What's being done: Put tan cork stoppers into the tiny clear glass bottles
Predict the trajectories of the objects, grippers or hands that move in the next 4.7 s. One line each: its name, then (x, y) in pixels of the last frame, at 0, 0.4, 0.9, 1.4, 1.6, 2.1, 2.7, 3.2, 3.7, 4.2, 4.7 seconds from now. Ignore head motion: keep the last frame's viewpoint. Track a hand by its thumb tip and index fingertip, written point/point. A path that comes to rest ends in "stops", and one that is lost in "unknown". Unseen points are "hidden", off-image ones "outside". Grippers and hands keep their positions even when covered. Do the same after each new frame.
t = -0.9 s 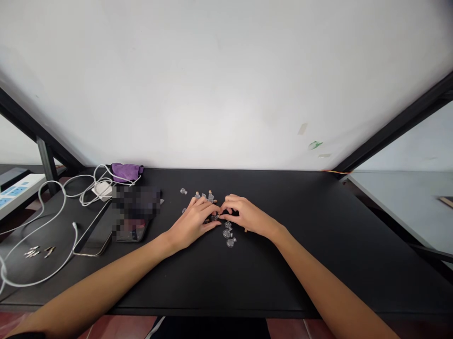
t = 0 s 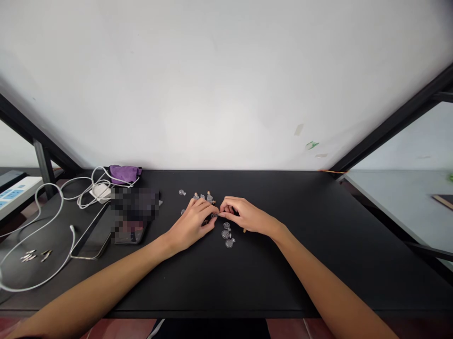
right hand: (221, 212)/(224, 216) (221, 213)/(224, 216) (225, 206)/(228, 210) (228, 208)/(231, 210) stops

